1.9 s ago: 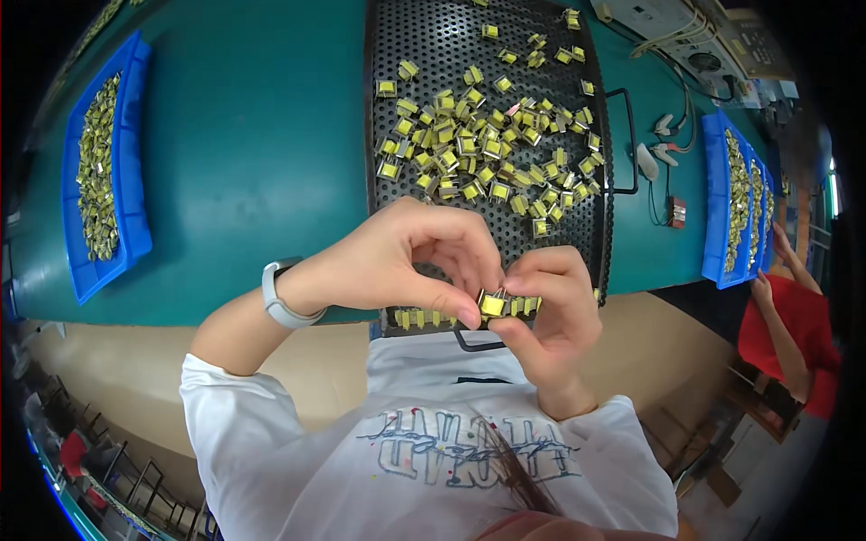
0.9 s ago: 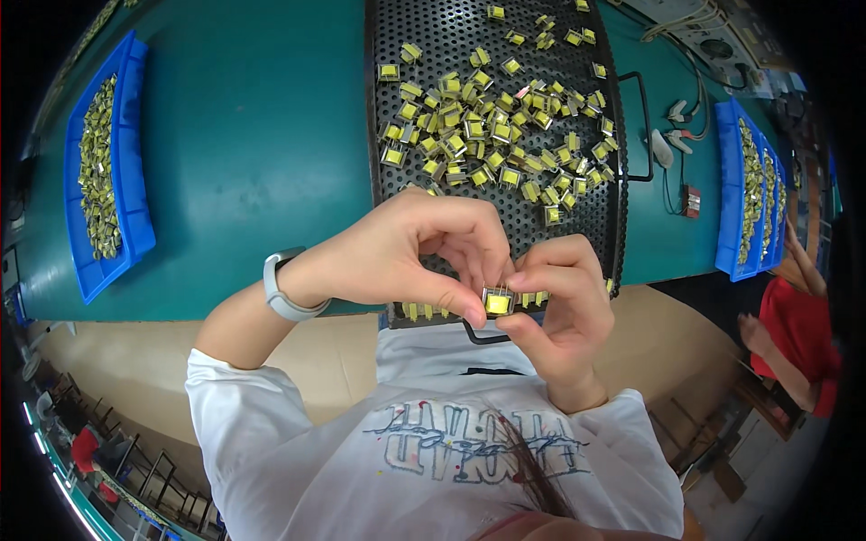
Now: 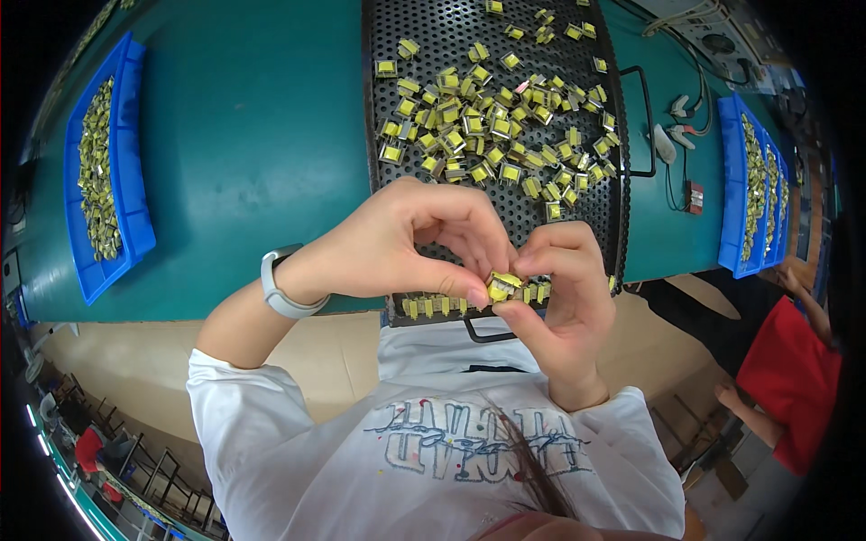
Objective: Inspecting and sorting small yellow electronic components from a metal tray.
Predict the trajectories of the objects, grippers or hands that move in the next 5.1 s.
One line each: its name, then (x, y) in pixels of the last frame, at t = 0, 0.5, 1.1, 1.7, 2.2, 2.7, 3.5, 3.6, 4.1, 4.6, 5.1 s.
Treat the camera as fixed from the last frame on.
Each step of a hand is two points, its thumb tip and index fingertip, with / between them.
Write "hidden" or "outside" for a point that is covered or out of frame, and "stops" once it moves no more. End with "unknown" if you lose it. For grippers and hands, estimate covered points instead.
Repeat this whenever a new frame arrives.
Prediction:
small yellow transformer: (502, 287) (502, 287) (478, 247) hidden hidden (478, 246) stops
small yellow transformer: (553, 211) (553, 211) (553, 211) (547, 223) (532, 234) (510, 250) stops
left hand: (482, 303)/(498, 265) (484, 302)/(503, 267) (464, 260)/(482, 236) (473, 265)/(482, 236) (486, 278)/(513, 259) (485, 262)/(510, 240) (492, 272)/(507, 243) (492, 267)/(508, 238) (490, 266)/(507, 240) (488, 259)/(508, 235) (489, 262)/(493, 239)
right hand: (489, 309)/(518, 267) (487, 308)/(516, 273) (578, 220)/(589, 193) (547, 239)/(552, 214) (502, 277)/(519, 246) (514, 263)/(527, 240) (518, 263)/(526, 246) (511, 266)/(523, 239) stops

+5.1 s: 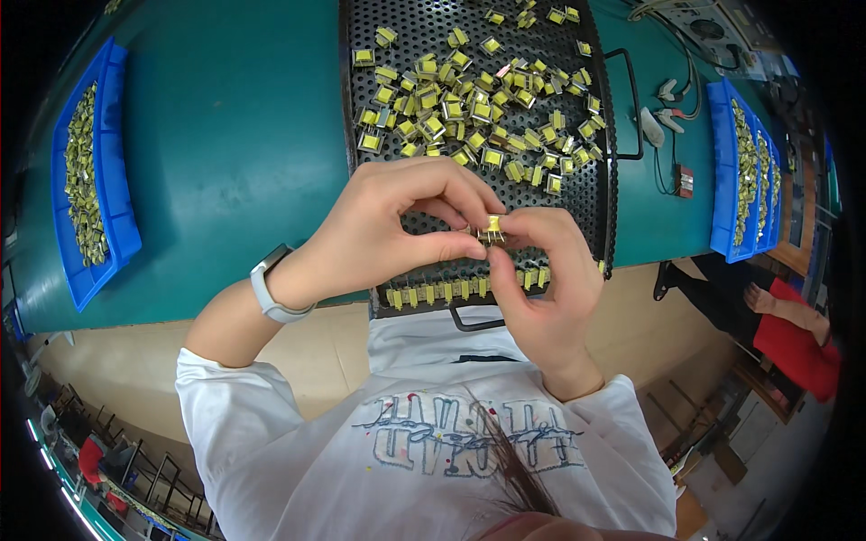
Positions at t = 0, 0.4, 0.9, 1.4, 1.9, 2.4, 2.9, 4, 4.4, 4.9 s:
small yellow transformer: (491, 231) (508, 226) (480, 231) (487, 232) stops
small yellow transformer: (553, 183) (553, 183) (553, 183) (553, 183) (548, 188) (526, 216) (477, 246) (480, 252) stops
left hand: (473, 249)/(477, 225) (477, 266)/(477, 222) (445, 245)/(445, 223) (453, 258)/(462, 218) (469, 254)/(460, 211) (469, 251)/(483, 220) (476, 271)/(473, 230) (478, 275)/(473, 239) stops
right hand: (492, 251)/(504, 221) (503, 245)/(507, 209) (494, 245)/(480, 217) (510, 243)/(504, 213) (548, 209)/(556, 180) (523, 234)/(528, 209) (497, 248)/(486, 236) (492, 247)/(491, 240) (491, 249)/(492, 243) (491, 254)/(492, 248)

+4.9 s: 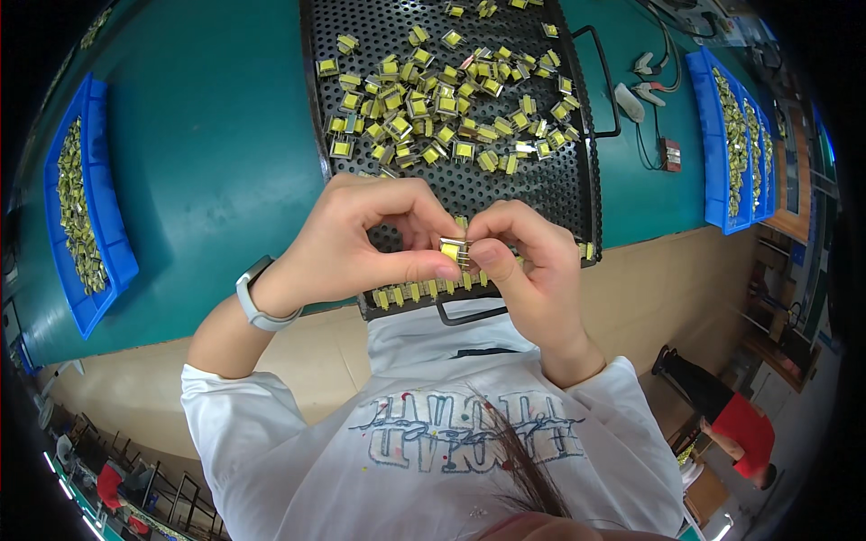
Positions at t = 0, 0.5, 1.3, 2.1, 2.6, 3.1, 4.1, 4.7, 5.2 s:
small yellow transformer: (453, 252) (445, 231) (448, 241) (457, 251) (496, 217) (477, 226) stops
small yellow transformer: (507, 164) (507, 164) (507, 164) (507, 164) (507, 164) (507, 164) (507, 204) (494, 216) (493, 223)
left hand: (456, 274)/(448, 239) (448, 255)/(441, 220) (446, 272)/(440, 229) (452, 281)/(450, 224) (443, 228)/(447, 210) (436, 229)/(449, 213) (434, 219)/(457, 203) (426, 216)/(455, 202) (426, 216)/(453, 204)
right hand: (465, 246)/(469, 241) (471, 246)/(476, 228) (475, 251)/(481, 240) (456, 268)/(471, 225) (500, 235)/(506, 206) (485, 245)/(481, 214) (519, 222)/(513, 191) (508, 234)/(498, 207) (501, 246)/(494, 213)

